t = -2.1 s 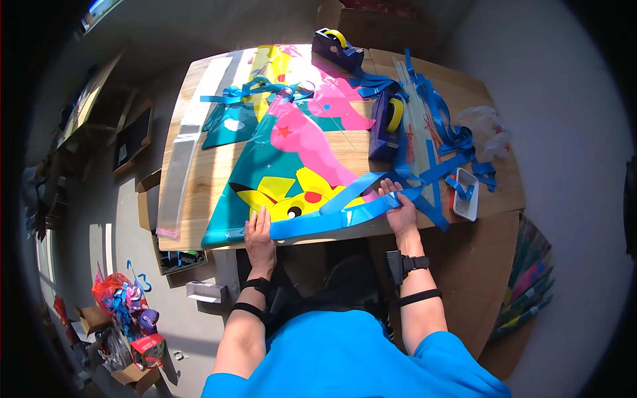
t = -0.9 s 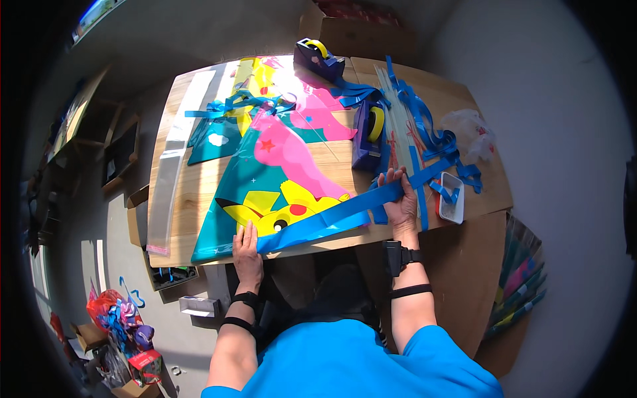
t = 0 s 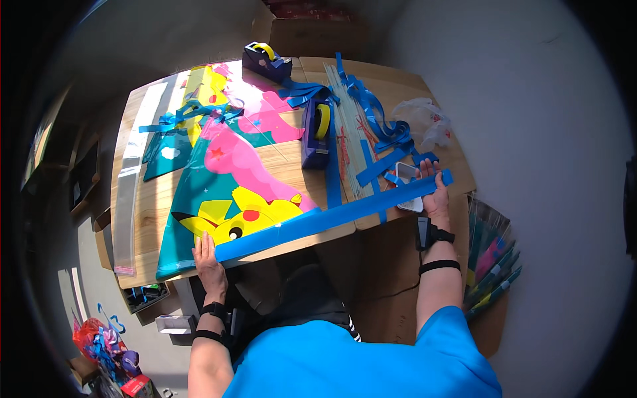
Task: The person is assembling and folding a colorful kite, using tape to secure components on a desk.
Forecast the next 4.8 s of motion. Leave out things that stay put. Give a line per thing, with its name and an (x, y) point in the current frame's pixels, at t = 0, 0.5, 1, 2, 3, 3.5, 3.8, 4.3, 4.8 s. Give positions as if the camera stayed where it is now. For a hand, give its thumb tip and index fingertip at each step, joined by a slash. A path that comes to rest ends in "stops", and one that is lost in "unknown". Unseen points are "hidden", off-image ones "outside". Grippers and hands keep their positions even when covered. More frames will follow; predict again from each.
blue ribbon kite tail: (333, 217) (339, 217) (318, 224) (332, 203) (307, 231) (298, 236) stops
left hand: (212, 252)/(209, 236) (211, 253)/(209, 236) (213, 251)/(206, 236) (234, 270)/(200, 233) (312, 276)/(319, 273) (318, 289)/(324, 290) (316, 291)/(323, 290) (318, 297)/(323, 293) (299, 289)/(300, 283)
right hand: (443, 172)/(433, 161) (450, 168)/(440, 159) (430, 154)/(420, 146) (428, 147)/(417, 137) (317, 298)/(303, 297) (320, 270)/(313, 263) (320, 275)/(314, 269) (320, 263)/(318, 259) (354, 267)/(353, 263)

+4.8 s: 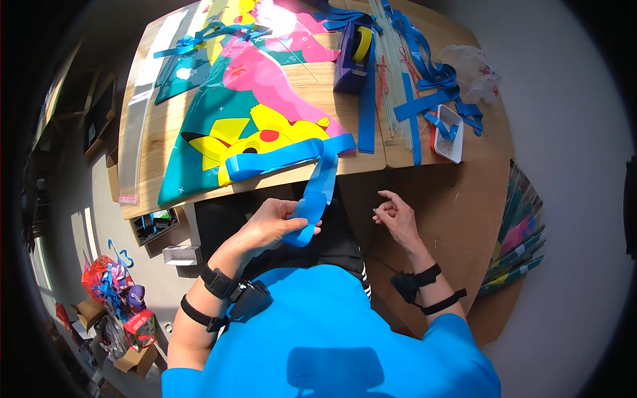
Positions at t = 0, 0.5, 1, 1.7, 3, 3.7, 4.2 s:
blue ribbon kite tail: (320, 161) (322, 164) (326, 165) (316, 159) (274, 149) (276, 154) (289, 160)
left hand: (312, 223)/(314, 217) (291, 213)/(294, 203) (297, 216)/(299, 204) (286, 214)/(290, 200) (227, 167)/(226, 165) (251, 208)/(248, 202) (248, 209)/(246, 206)
right hand: (378, 207)/(378, 203) (367, 224)/(368, 222) (388, 228)/(393, 228) (370, 203)/(373, 191) (334, 151)/(328, 141) (336, 152)/(330, 145) (343, 146)/(349, 139)

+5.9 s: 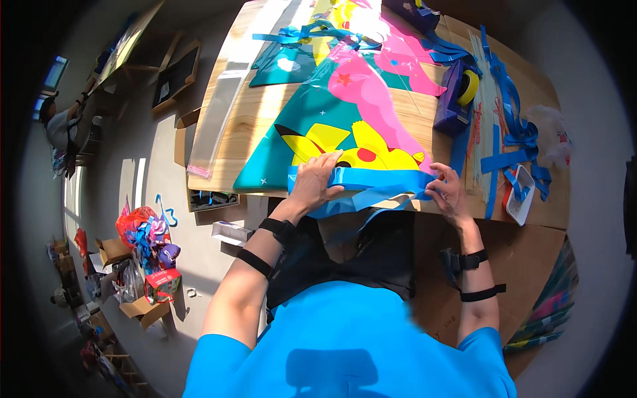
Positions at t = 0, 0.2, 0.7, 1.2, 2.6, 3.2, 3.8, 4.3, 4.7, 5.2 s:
blue ribbon kite tail: (370, 183) (370, 181) (350, 181) (352, 180) (364, 184) (374, 185) (370, 185) (372, 183) (364, 181) (369, 181)
left hand: (335, 186)/(337, 152) (338, 187)/(344, 151) (314, 187)/(313, 153) (330, 191)/(319, 150) (301, 192)/(307, 158) (309, 184)/(308, 162) (306, 181)/(305, 163) (304, 182)/(308, 163) (308, 182)/(310, 164) (311, 180)/(311, 163)
right hand: (427, 193)/(430, 188) (416, 198)/(419, 192) (396, 196)/(398, 189) (386, 197)/(389, 191) (424, 207)/(425, 194) (431, 196)/(443, 192) (437, 181)/(446, 185) (440, 190)/(446, 183) (425, 189)/(427, 180) (314, 185)/(325, 169)

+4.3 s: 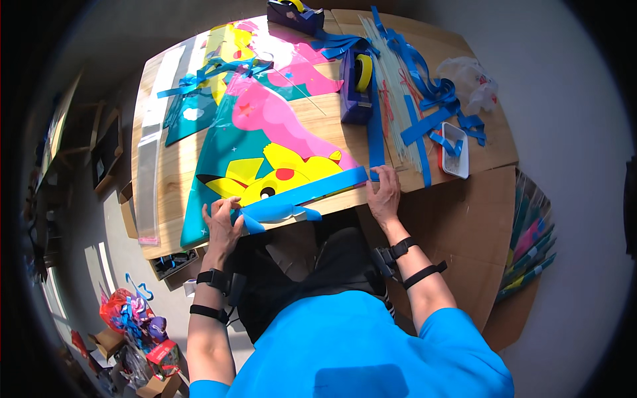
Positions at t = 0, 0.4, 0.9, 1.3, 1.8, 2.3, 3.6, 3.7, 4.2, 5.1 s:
blue ribbon kite tail: (302, 197) (293, 199) (299, 196) (298, 197) (288, 201) (313, 190) (347, 181) (346, 181) (329, 186) (282, 189)
right hand: (370, 179)/(373, 170) (353, 184)/(351, 175) (251, 218)/(255, 200) (256, 210)/(259, 199) (319, 190)/(315, 182) (382, 172)/(378, 167) (456, 155)/(454, 154) (455, 155)/(453, 154) (419, 163)/(424, 160) (285, 173)/(293, 192)

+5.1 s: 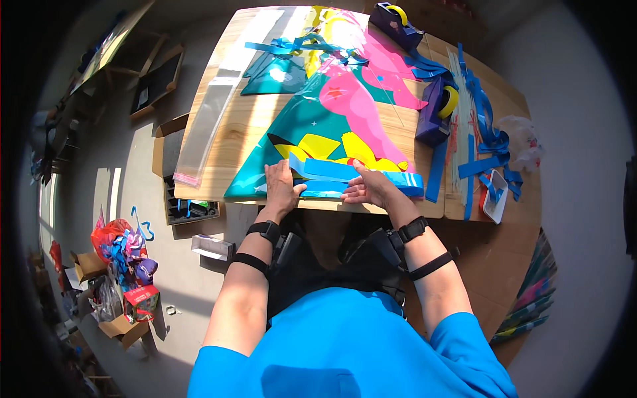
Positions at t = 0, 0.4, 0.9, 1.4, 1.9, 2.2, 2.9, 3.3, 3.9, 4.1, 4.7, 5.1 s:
blue ribbon kite tail: (343, 177) (350, 179) (345, 174) (351, 191) (348, 189) (346, 190) (349, 188) (347, 188) (347, 187) (344, 188) (351, 187) (359, 187)
left hand: (303, 186)/(291, 160) (301, 187)/(285, 160) (301, 188)/(287, 162) (300, 188)/(292, 159) (292, 172)/(286, 161) (317, 208)/(329, 190) (322, 197)/(330, 168) (303, 191)/(310, 178) (315, 196)/(329, 171) (318, 196)/(331, 174) (327, 210)/(337, 187) (329, 208)/(337, 177)
right hand: (353, 164)/(351, 184) (373, 185)/(370, 170) (361, 178)/(362, 172) (365, 198)/(364, 190) (360, 196)/(361, 195) (359, 195)/(361, 195) (358, 194)/(360, 193) (353, 196)/(358, 195) (350, 195)/(358, 184) (349, 199)/(353, 178) (356, 206)/(363, 181) (404, 205)/(415, 165)

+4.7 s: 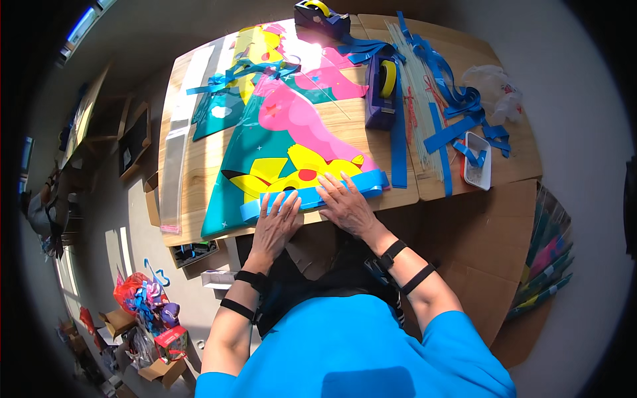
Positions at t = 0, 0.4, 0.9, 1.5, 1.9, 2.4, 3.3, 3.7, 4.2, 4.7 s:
left hand: (296, 225)/(298, 201) (298, 222)/(294, 192) (290, 223)/(286, 192) (299, 220)/(290, 182) (292, 213)/(292, 188) (285, 218)/(292, 202) (281, 223)/(283, 204) (287, 228)/(286, 204) (281, 219)/(288, 200) (287, 216)/(289, 198)
right hand: (322, 214)/(320, 189) (374, 200)/(369, 157) (379, 196)/(373, 159) (372, 198)/(360, 164) (368, 191)/(359, 176) (359, 201)/(351, 187) (370, 194)/(365, 179) (376, 201)/(378, 183) (379, 191)/(375, 177) (385, 184)/(383, 184)

